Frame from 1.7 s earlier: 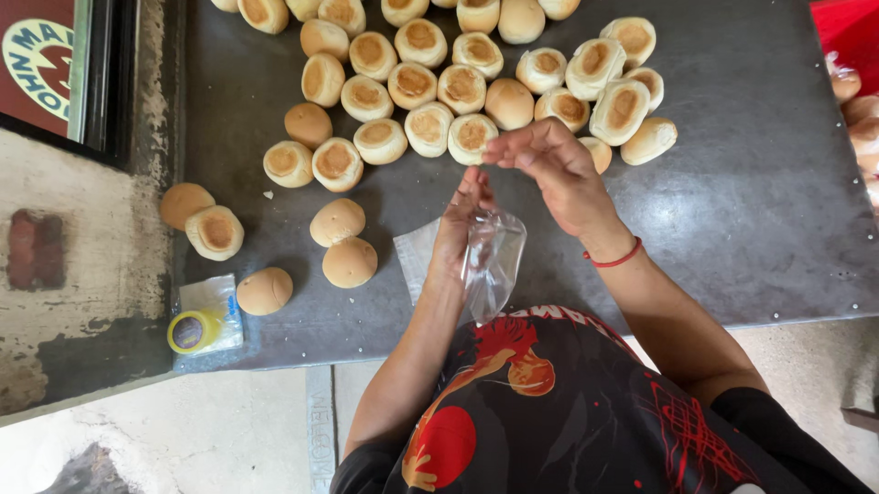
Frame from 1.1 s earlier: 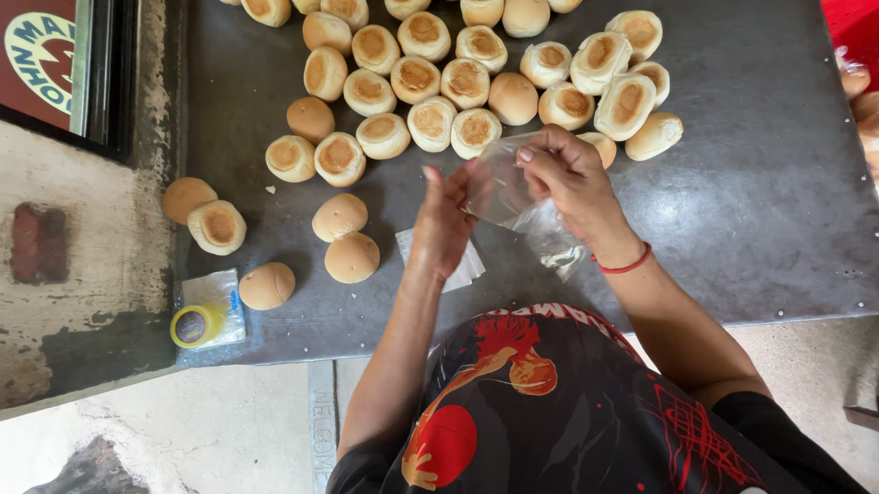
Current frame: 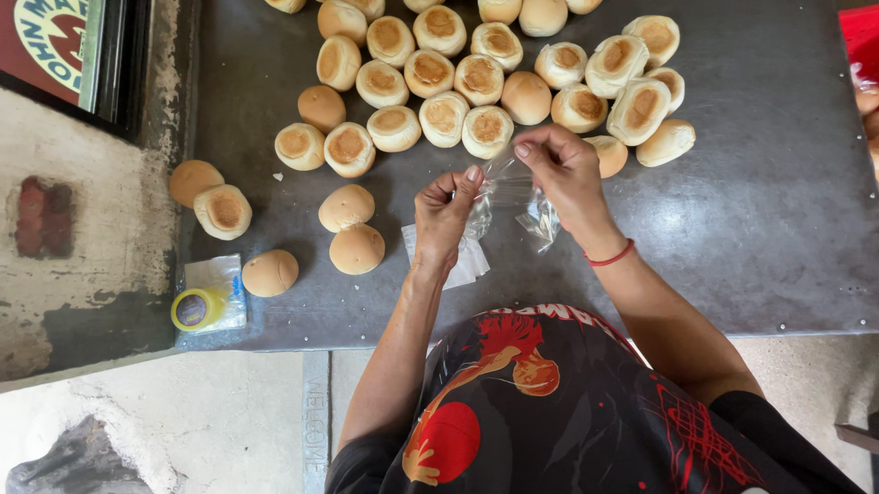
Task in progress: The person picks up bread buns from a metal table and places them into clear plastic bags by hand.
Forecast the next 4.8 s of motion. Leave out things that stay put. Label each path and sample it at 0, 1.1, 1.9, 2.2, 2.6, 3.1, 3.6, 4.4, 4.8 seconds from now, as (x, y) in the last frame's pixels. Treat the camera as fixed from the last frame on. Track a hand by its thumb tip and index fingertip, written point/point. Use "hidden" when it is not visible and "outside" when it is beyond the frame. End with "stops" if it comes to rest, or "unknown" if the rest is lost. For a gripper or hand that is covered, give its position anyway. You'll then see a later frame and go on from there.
round bread bun: (346, 207) (453, 157) (516, 181) (498, 200) (464, 196) (463, 156) (490, 221) (503, 248) (512, 254)
round bread bun: (357, 248) (421, 208) (509, 222) stops
small clear plastic bag: (501, 192) (268, 275) (430, 196) (471, 182) (459, 192) (469, 166) (487, 221) (498, 244) (508, 249)
left hand: (479, 175)/(484, 184) (296, 275)/(290, 255) (482, 214)/(475, 164) (474, 212)/(475, 166) (468, 228)/(481, 178) (458, 206)/(454, 204) (459, 219)/(461, 226) (489, 218)/(485, 211) (502, 213)/(503, 216)
right hand: (518, 146)/(522, 139) (478, 141)/(464, 132) (508, 199)/(520, 146) (488, 222)/(500, 166) (489, 223)/(484, 209) (539, 202)/(529, 201) (502, 233)/(503, 232) (498, 230)/(492, 206) (514, 221)/(513, 213)

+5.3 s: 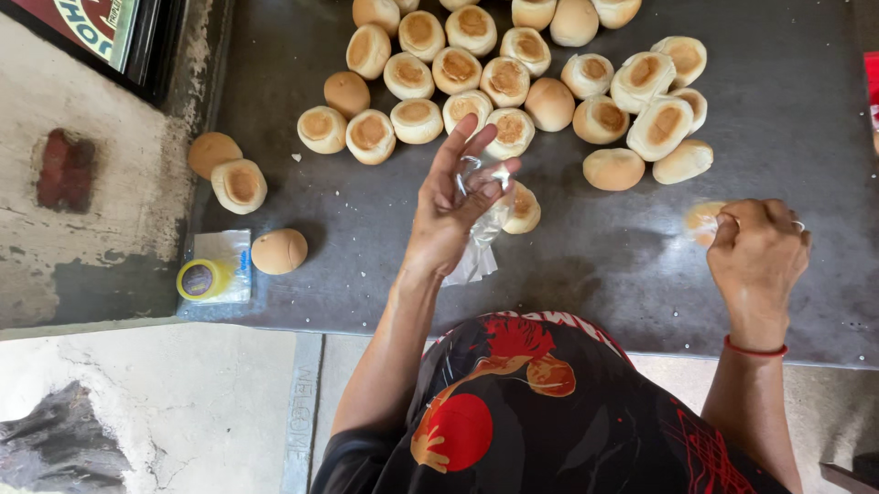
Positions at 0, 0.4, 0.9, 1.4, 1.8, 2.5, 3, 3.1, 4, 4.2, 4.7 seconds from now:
round bread bun: (709, 224) (857, 172) hidden hidden hidden hidden hidden hidden hidden hidden hidden
round bread bun: (518, 209) (518, 209) (518, 209) (511, 206) (507, 205) (499, 179) (488, 191) (483, 201) (456, 171) (448, 180) (474, 182)
small clear plastic bag: (705, 224) (855, 172) hidden hidden hidden hidden hidden hidden hidden hidden hidden
small clear plastic bag: (481, 206) (508, 254) (534, 192) (464, 209) (399, 239) (453, 174) (447, 131) (457, 137) (390, 285) (435, 266) (467, 187)
left hand: (498, 192)/(473, 124) (525, 207)/(507, 141) (505, 203)/(486, 185) (458, 212)/(458, 193) (462, 232)/(445, 193) (478, 226)/(484, 167) (504, 212)/(507, 153) (497, 202)/(495, 148) (381, 276)/(372, 254) (439, 227)/(423, 189) (461, 211)/(453, 161)
right hand: (717, 214)/(715, 219) (532, 234)/(522, 209) (537, 200)/(567, 182) (508, 244)/(505, 196) (534, 198)/(520, 174) (499, 223)/(497, 172) (484, 205)/(499, 166) (505, 184)/(503, 154) (446, 188)/(461, 152) (464, 155)/(464, 148) (472, 212)/(455, 162)

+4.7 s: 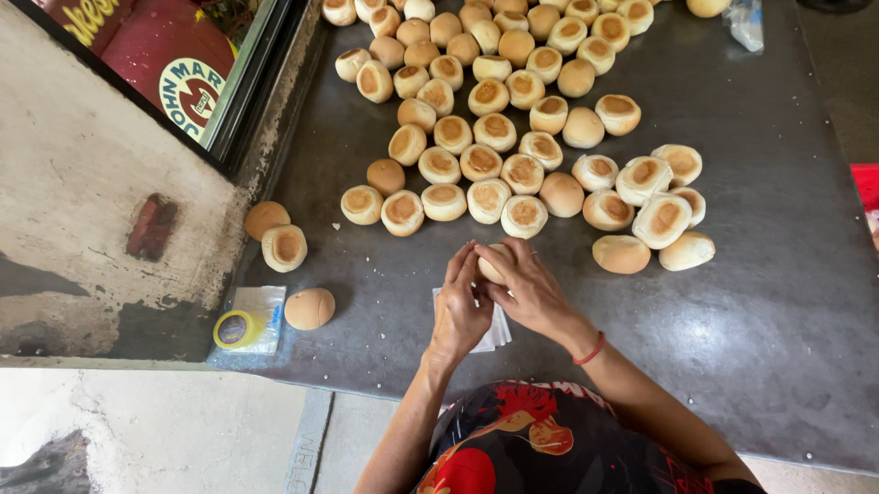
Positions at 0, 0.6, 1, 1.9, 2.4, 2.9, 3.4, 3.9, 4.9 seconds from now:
round bread bun: (494, 263) (512, 299) (514, 277) (518, 288) (521, 280) (516, 269) (499, 250) (541, 320) (560, 314)
small clear plastic bag: (488, 268) (508, 288) (522, 271) (521, 279) (524, 274) (515, 263) (501, 250) (548, 314) (560, 314)
left hand: (482, 288)/(477, 245) (480, 260)/(472, 246) (484, 246)/(487, 247) (511, 258)/(521, 261) (518, 260)/(518, 246) (511, 249)/(515, 249) (502, 250)/(499, 245) (525, 280)/(523, 269) (449, 276)/(432, 259)
right hand: (492, 289)/(479, 246) (536, 268)/(532, 267) (550, 239)/(549, 234) (532, 263)/(530, 261) (532, 249)/(529, 249) (524, 249)/(526, 242) (519, 281)/(515, 278) (532, 262)/(529, 258) (625, 299)/(626, 291)

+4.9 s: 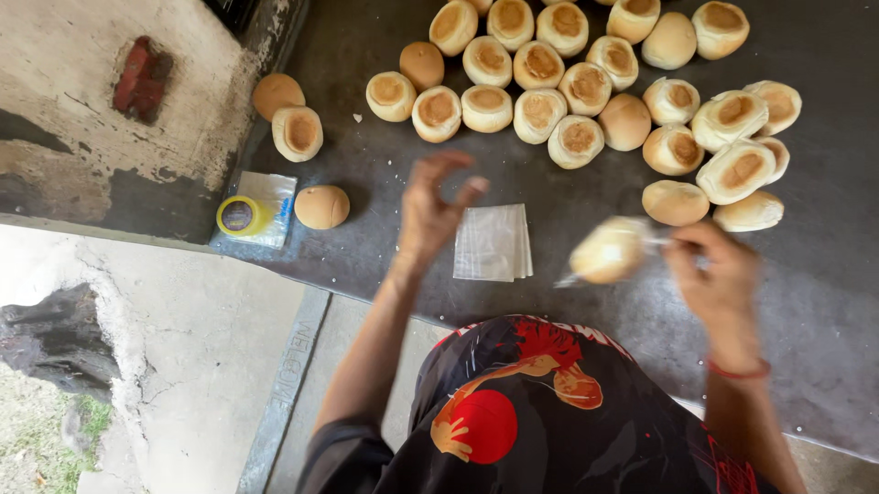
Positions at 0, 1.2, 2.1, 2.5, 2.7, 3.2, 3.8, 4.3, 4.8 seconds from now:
round bread bun: (608, 252) outside outside outside stops
small clear plastic bag: (611, 252) outside outside outside stops
brown round bun: (277, 96) (434, 64) (514, 112) stops
pale bun with toasted base: (297, 133) (407, 99) (495, 154) stops
golden round bun: (321, 207) hidden (319, 208) (394, 194) (418, 194) stops
pale bun with toasted base: (390, 96) (424, 126) (474, 200) stops
pale bun with toasted base: (437, 114) (440, 186) (472, 244) stops
brown round bun: (422, 65) (451, 108) (543, 158) stops
pale bun with toasted base: (486, 108) (482, 139) (554, 205) stops
bunch of clear plastic bags: (492, 243) (492, 243) (492, 243) (492, 243) (498, 299) (609, 227) (633, 218) (587, 227) (587, 218)
left hand: (481, 187)/(464, 164) (422, 104)/(411, 70) (344, 194)/(319, 182) (443, 171)/(427, 152) (479, 213)/(468, 191) (480, 188)/(528, 189) (567, 219)/(572, 161) (546, 198)/(561, 171) (575, 190)/(577, 132)
right hand: (670, 244)/(674, 236) (814, 238)/(850, 223) (745, 270)/(756, 259) (494, 285)/(498, 239) (511, 278)/(513, 270) (662, 216)/(667, 198) (671, 216)/(675, 193) (627, 244)/(625, 237) (570, 208)/(569, 186)

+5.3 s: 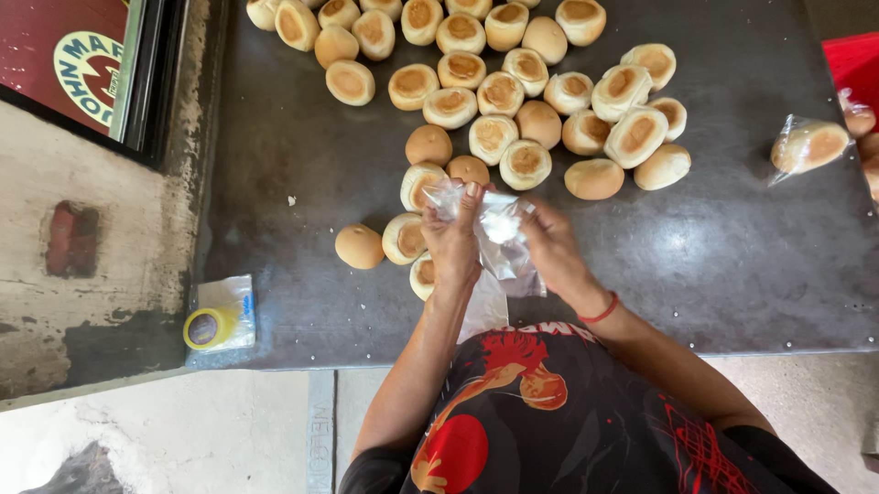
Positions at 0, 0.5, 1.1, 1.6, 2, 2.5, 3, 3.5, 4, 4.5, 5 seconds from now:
bunch of clear plastic bags: (497, 233) (539, 195) (519, 237) (512, 274) (501, 289) (500, 288) (497, 291) (480, 302) (510, 303) (472, 307) (477, 299)
clear plastic bag: hidden hidden hidden hidden hidden hidden (492, 227) (529, 235) (504, 241) (447, 252) (453, 250)
oval bread bun: (636, 136) (636, 136) (636, 136) (636, 136) (636, 136) (636, 136) (636, 136) (636, 136) (636, 136) (647, 136) (657, 135)
left hand: (473, 190)/(461, 179) (439, 184)/(450, 172) (516, 219)/(510, 178) (480, 200)/(489, 203) (483, 209)/(475, 198) (498, 215)/(488, 200) (498, 218)/(484, 213) (498, 238)/(495, 226) (500, 242)/(488, 222) (464, 265)/(481, 239) (480, 269)/(497, 233)
right hand: (512, 217)/(502, 216) (586, 165)/(572, 161) (522, 215)/(512, 203) (494, 247)/(482, 233) (492, 250)/(486, 233) (510, 227)/(505, 235) (518, 229)/(506, 232) (557, 216)/(558, 222) (524, 224)/(529, 218) (604, 142)/(670, 85) (637, 179)/(617, 141)

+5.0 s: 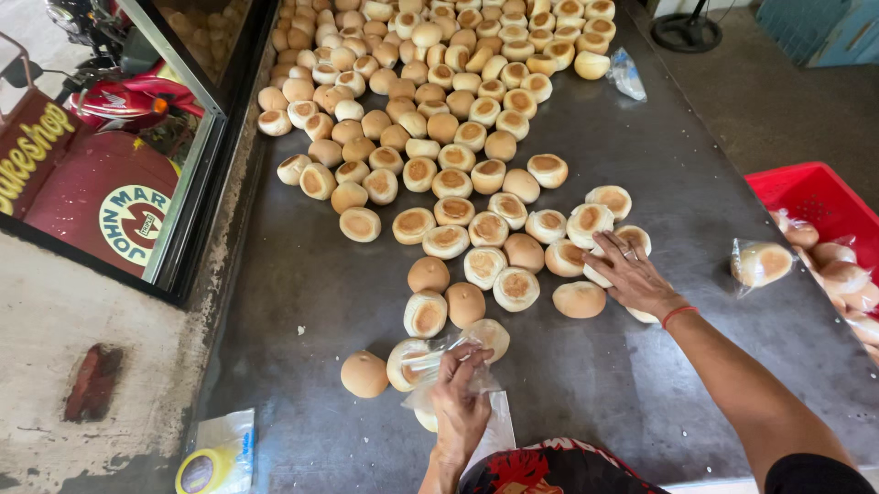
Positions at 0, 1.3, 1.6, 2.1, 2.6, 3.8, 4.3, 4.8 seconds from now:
bunch of clear plastic bags: (474, 419) (466, 445) (489, 428) (480, 437) (436, 417) (415, 390) (466, 449) (482, 428)
clear plastic bag: (446, 370) (420, 393) (454, 358) (489, 338) (484, 343) (493, 350) (522, 390) (496, 354)
oval bread bun: (618, 254) (543, 302) (515, 343) (502, 351) (484, 350) (492, 356) (519, 393) (493, 360)
oval bread bun: (580, 299) (576, 375) (592, 367) stops
left hand: (474, 387)/(486, 352) (462, 381)/(450, 335) (504, 376)/(490, 323) (493, 377)/(478, 324) (467, 362)/(484, 334) (468, 321)/(462, 318) (502, 372)/(498, 352) (485, 336)/(488, 324)
right hand: (610, 289)/(586, 258) (545, 328)/(544, 268) (530, 335)/(514, 304) (504, 371)/(507, 317) (511, 343)/(516, 336) (522, 318)/(517, 313) (504, 341)/(495, 338) (494, 346)/(489, 319)

